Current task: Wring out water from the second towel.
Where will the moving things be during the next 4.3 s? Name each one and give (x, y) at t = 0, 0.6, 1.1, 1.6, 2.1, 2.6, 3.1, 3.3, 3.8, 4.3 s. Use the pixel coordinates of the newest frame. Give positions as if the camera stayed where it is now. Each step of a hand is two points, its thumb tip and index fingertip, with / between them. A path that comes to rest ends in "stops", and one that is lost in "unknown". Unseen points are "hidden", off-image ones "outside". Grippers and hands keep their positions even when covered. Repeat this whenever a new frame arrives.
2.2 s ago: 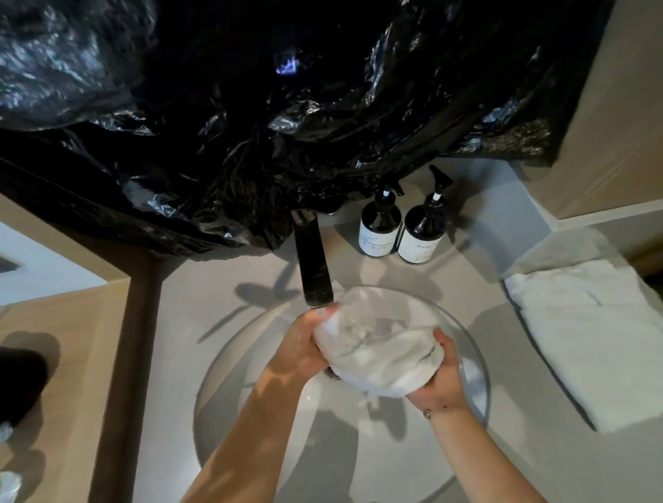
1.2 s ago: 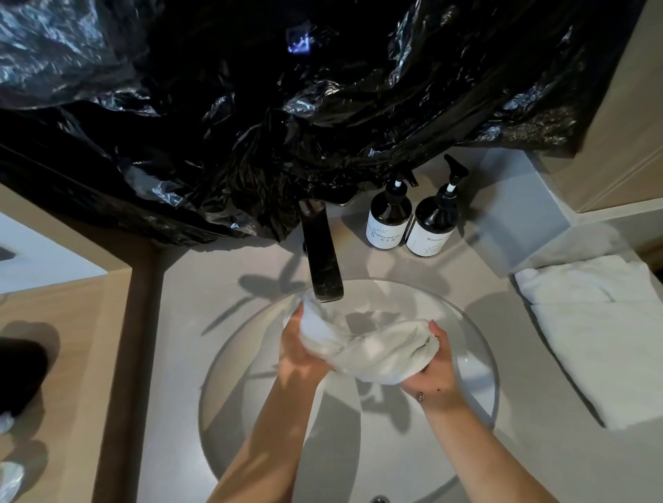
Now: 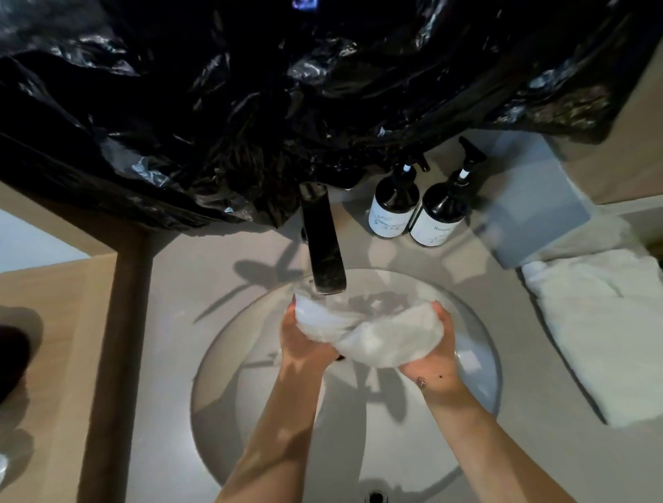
wet white towel: hidden (367, 346) (304, 336) (345, 341) (416, 384) (444, 409) (399, 405) (391, 408) (378, 399) (359, 388)
black faucet handle: (346, 178) (346, 178) (346, 178) (346, 178) (348, 182) (350, 197) stops

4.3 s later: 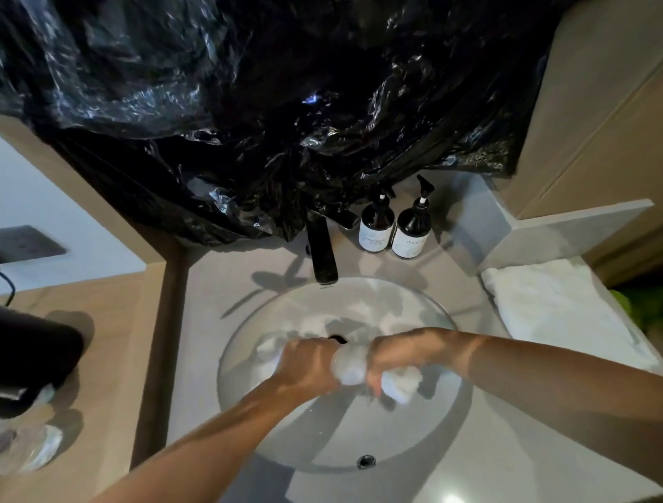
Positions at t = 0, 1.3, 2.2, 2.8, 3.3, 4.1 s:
wet white towel: (350, 364) (374, 345) (358, 365) (365, 374) (365, 351) (350, 365)
left hand: (334, 369)/(330, 356) (400, 383)/(397, 356) (349, 374)/(345, 349) (384, 375)/(379, 368) (377, 363)/(364, 352) (365, 380)/(353, 350)
right hand: (371, 388)/(369, 385) (400, 302)/(382, 292) (404, 428)/(397, 421) (421, 325)/(416, 312) (401, 290)/(406, 317) (382, 318)/(381, 324)

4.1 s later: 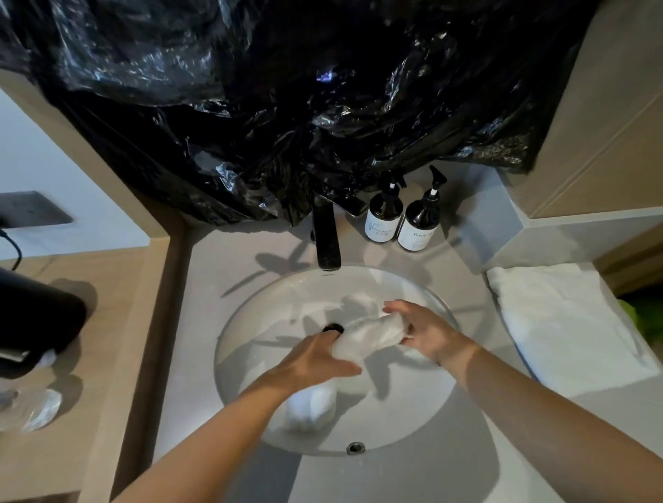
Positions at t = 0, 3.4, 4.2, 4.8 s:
wet white towel: (347, 353) (358, 340) (367, 333) (358, 342)
left hand: (361, 368)/(351, 339) (327, 354)/(324, 329) (310, 327)/(327, 375) (318, 301)/(329, 306)
right hand: (382, 308)/(381, 315) (359, 362)/(353, 363) (385, 337)/(378, 317) (376, 364)/(372, 345)

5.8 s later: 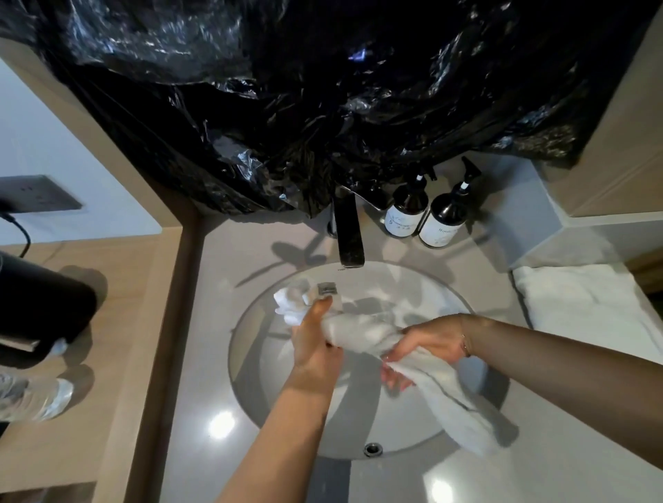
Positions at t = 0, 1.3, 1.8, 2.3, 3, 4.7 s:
wet white towel: (388, 347) (366, 372) (366, 368) (366, 379) (357, 392) (326, 352)
left hand: (338, 293)/(339, 293) (331, 312)/(334, 300) (333, 295)/(335, 294) (307, 275)/(317, 289) (308, 306)/(312, 316) (288, 296)/(288, 309)
right hand: (382, 362)/(384, 374) (344, 377)/(343, 383) (348, 364)/(346, 364) (338, 370)/(340, 328) (328, 369)/(328, 357) (375, 305)/(330, 326)

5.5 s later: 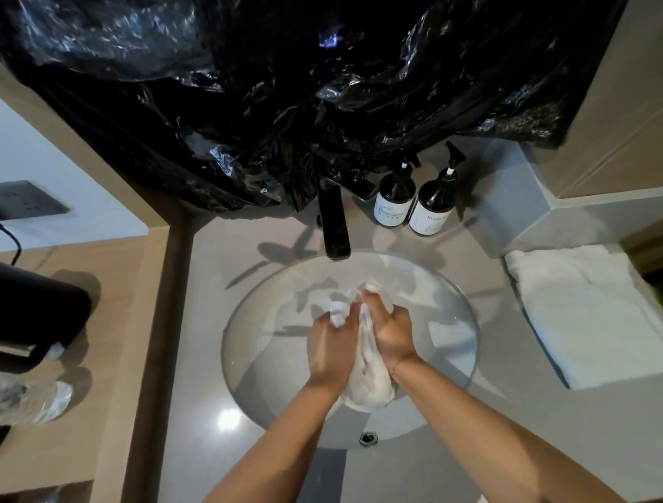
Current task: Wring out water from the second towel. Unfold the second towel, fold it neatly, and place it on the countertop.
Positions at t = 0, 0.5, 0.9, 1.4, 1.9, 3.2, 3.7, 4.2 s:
wet white towel: (366, 358) (359, 349) (372, 320) (400, 321) (461, 294) (591, 249) (628, 328) (481, 430)
left hand: (355, 304)/(360, 326) (338, 305)/(347, 324) (344, 296)/(340, 309) (415, 257)/(428, 230) (500, 40)/(511, 96) unknown
right hand: (364, 291)/(356, 309) (365, 293)/(360, 307) (370, 284)/(376, 278) (515, 203)/(486, 211) (571, 205)/(478, 284) unknown

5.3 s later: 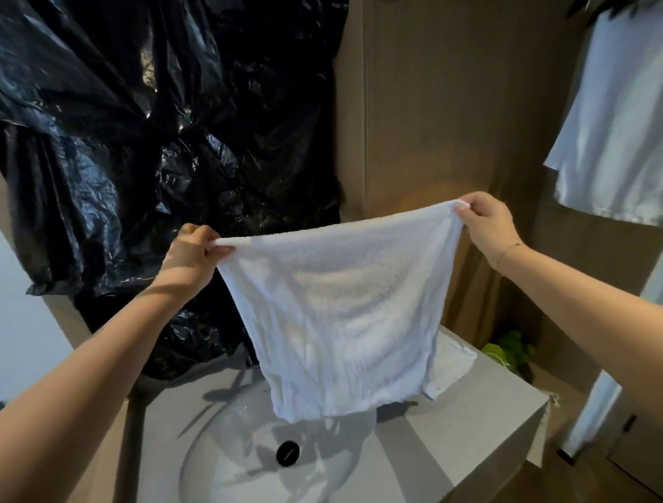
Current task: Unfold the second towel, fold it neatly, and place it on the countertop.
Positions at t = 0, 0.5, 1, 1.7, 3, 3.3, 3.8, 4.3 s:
wet white towel: (344, 316) (405, 263) (446, 332) (430, 365) (464, 348) (462, 358) (466, 365) (464, 340)
left hand: (228, 245)/(216, 245) (317, 201)/(313, 204) (366, 317)/(371, 317) (355, 339)/(359, 343) (474, 333)/(474, 333) (458, 353)/(448, 340) (438, 348)/(420, 344) (437, 324)/(432, 329)
right hand: (456, 202)/(453, 204) (506, 170)/(505, 167) (566, 293)/(559, 288) (498, 312)/(493, 312) (500, 342)/(484, 347) (474, 352)/(478, 345) (483, 355)/(493, 372) (483, 327)/(483, 326)

